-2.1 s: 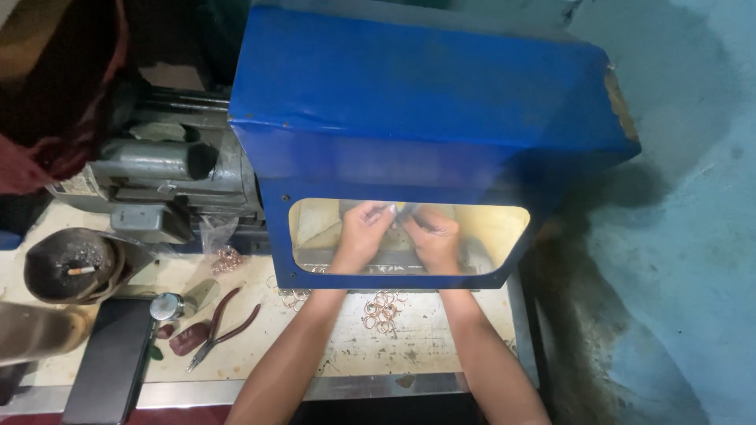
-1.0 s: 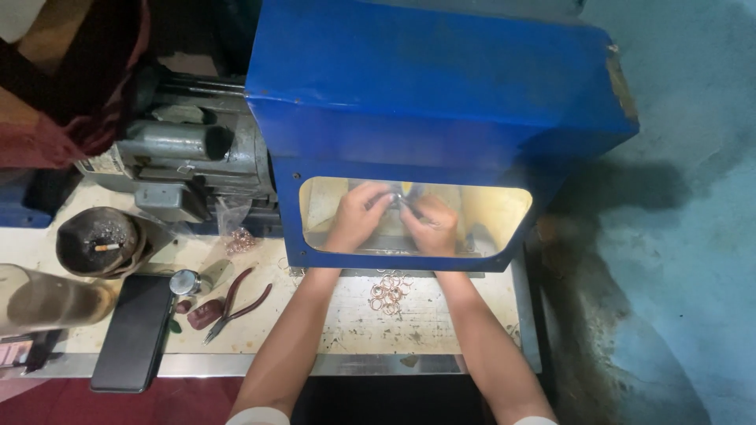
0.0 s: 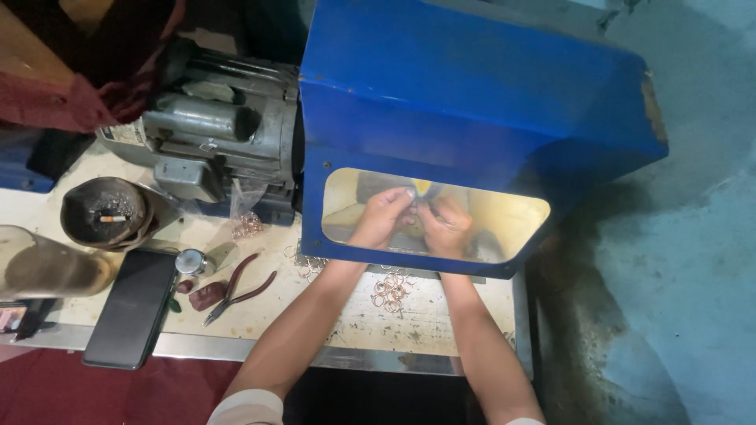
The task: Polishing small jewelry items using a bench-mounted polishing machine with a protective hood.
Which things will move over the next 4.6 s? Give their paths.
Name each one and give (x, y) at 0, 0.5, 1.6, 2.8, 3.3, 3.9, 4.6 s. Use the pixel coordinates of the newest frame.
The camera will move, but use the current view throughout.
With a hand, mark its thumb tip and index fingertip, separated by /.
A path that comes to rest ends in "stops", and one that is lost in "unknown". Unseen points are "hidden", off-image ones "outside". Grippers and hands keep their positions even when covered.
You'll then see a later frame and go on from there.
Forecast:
right hand: (418, 201)/(421, 208) (417, 204)/(418, 202) (417, 205)/(422, 205) (420, 202)/(417, 210) (408, 208)/(411, 207) (411, 202)/(413, 200) (406, 199)/(407, 198)

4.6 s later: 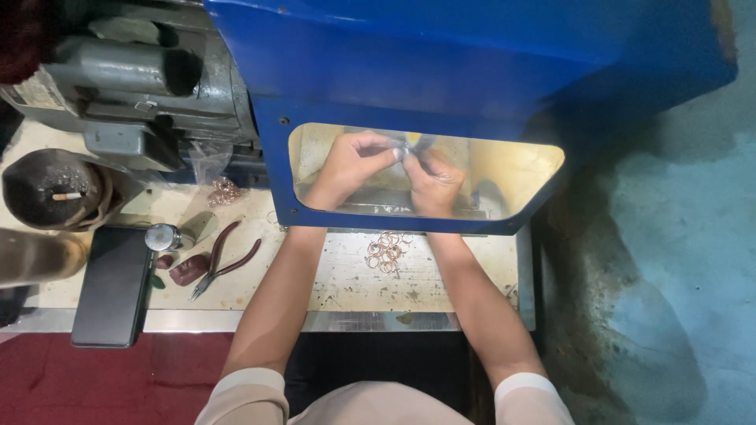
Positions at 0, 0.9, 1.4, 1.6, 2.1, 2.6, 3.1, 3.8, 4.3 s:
small rose-gold ring: hidden hidden hidden hidden (411, 160) (404, 155) (412, 158) (402, 142) (408, 148)
left hand: (406, 152)/(402, 140) (354, 130)/(357, 142) (353, 128)/(356, 133) (363, 126)/(357, 118) (410, 165)/(412, 147) (401, 149)/(398, 140) (415, 154)/(415, 146) (404, 142)/(403, 130) (407, 146)/(405, 136)
right hand: (400, 151)/(401, 150) (340, 227)/(346, 220) (382, 221)/(388, 221) (371, 224)/(380, 220) (415, 154)/(409, 167) (401, 160)/(404, 163) (413, 158)/(415, 160) (404, 146)/(403, 151) (407, 149)/(412, 150)

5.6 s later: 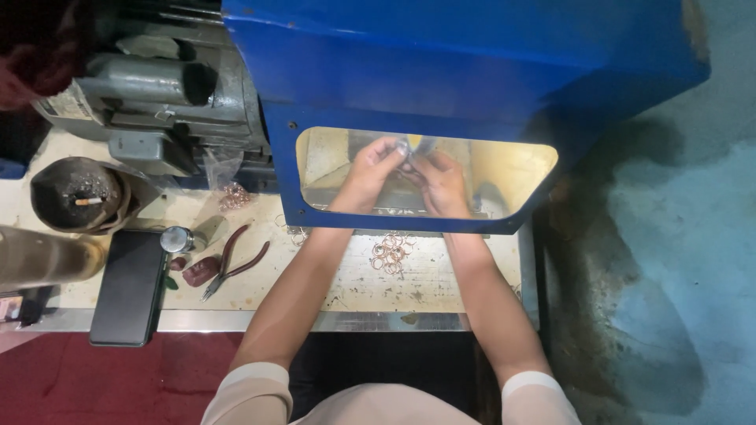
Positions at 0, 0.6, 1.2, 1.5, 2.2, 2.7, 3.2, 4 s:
left hand: (407, 150)/(410, 146) (404, 154)/(406, 149) (408, 158)/(411, 153) (407, 157)/(411, 151) (413, 156)/(414, 148) (407, 159)/(413, 157) (406, 160)/(411, 155) (407, 167)/(412, 166)
right hand: (406, 157)/(411, 156) (406, 157)/(407, 157) (406, 163)/(410, 159) (405, 164)/(410, 160) (408, 160)/(412, 161) (409, 162)/(409, 157) (400, 158)/(406, 161) (407, 180)/(407, 173)

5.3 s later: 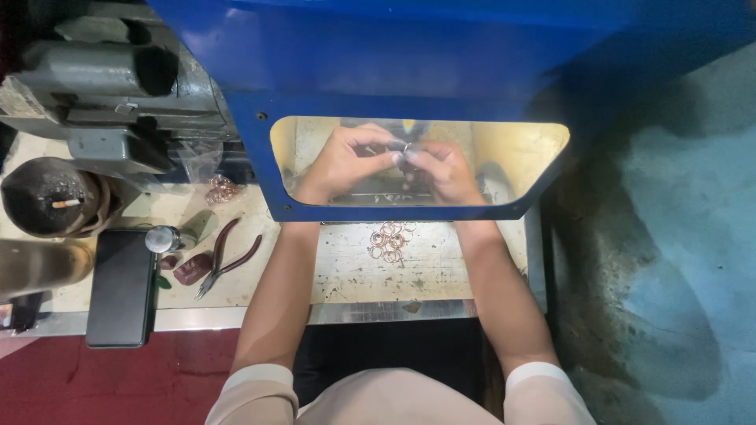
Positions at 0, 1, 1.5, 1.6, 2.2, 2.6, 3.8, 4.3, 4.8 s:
small rose-gold ring: (406, 150) (402, 146) (402, 136) (400, 132) (403, 142) (411, 150) (407, 136) (410, 140) (420, 154)
left hand: (402, 158)/(406, 144) (402, 144)/(401, 140) (398, 131)/(405, 131) (396, 129)/(404, 130) (396, 138)/(406, 142) (405, 148)/(415, 150) (400, 134)/(405, 128) (405, 141)/(407, 137) (415, 159)/(416, 158)
right hand: (404, 153)/(403, 157) (400, 152)/(403, 159) (401, 139)/(407, 148) (399, 140)/(407, 150) (403, 144)/(410, 150) (409, 151)/(408, 151) (409, 137)/(413, 151) (410, 141)/(416, 158) (421, 155)/(422, 160)

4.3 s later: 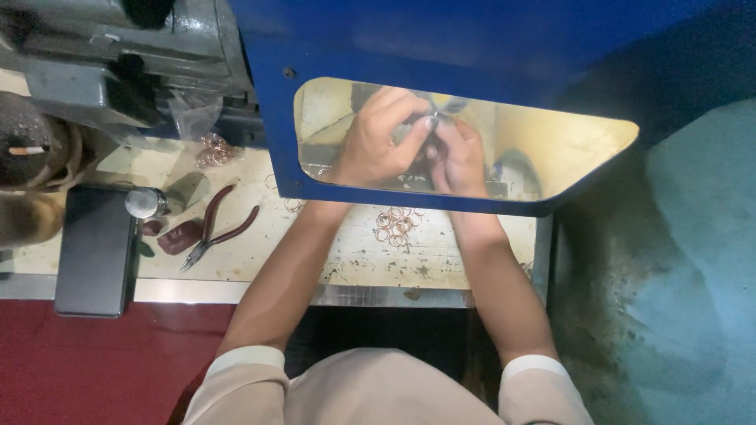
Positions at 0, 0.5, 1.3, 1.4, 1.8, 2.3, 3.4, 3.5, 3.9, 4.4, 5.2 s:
small rose-gold ring: (433, 117) (446, 135) (446, 134) (446, 134) (446, 133) (439, 124) (431, 114) (426, 109) (420, 103) (422, 122) (423, 106)
left hand: (432, 118)/(435, 114) (445, 142)/(447, 140) (446, 139)/(444, 142) (446, 140)/(444, 142) (446, 139)/(444, 142) (436, 125)/(441, 124) (430, 108)/(427, 99) (428, 102)/(425, 94) (424, 100)/(422, 90) (425, 116)/(428, 112) (427, 101)/(426, 95)
right hand: (430, 117)/(435, 137) (443, 134)/(443, 140) (444, 132)/(439, 138) (445, 131)/(439, 138) (446, 131)/(440, 137) (443, 123)/(440, 127) (427, 123)/(430, 122) (425, 118)/(425, 114) (419, 110)/(423, 108) (426, 128)/(430, 125) (425, 108)/(431, 106)

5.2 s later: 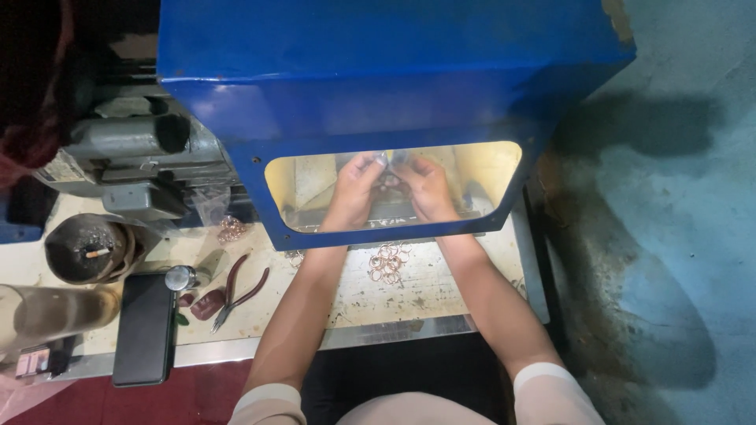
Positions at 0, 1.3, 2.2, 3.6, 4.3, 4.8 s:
left hand: (388, 160)/(388, 155) (386, 164)/(389, 159) (388, 170)/(389, 162) (400, 165)/(407, 159) (386, 176)/(389, 169) (390, 166)/(384, 159)

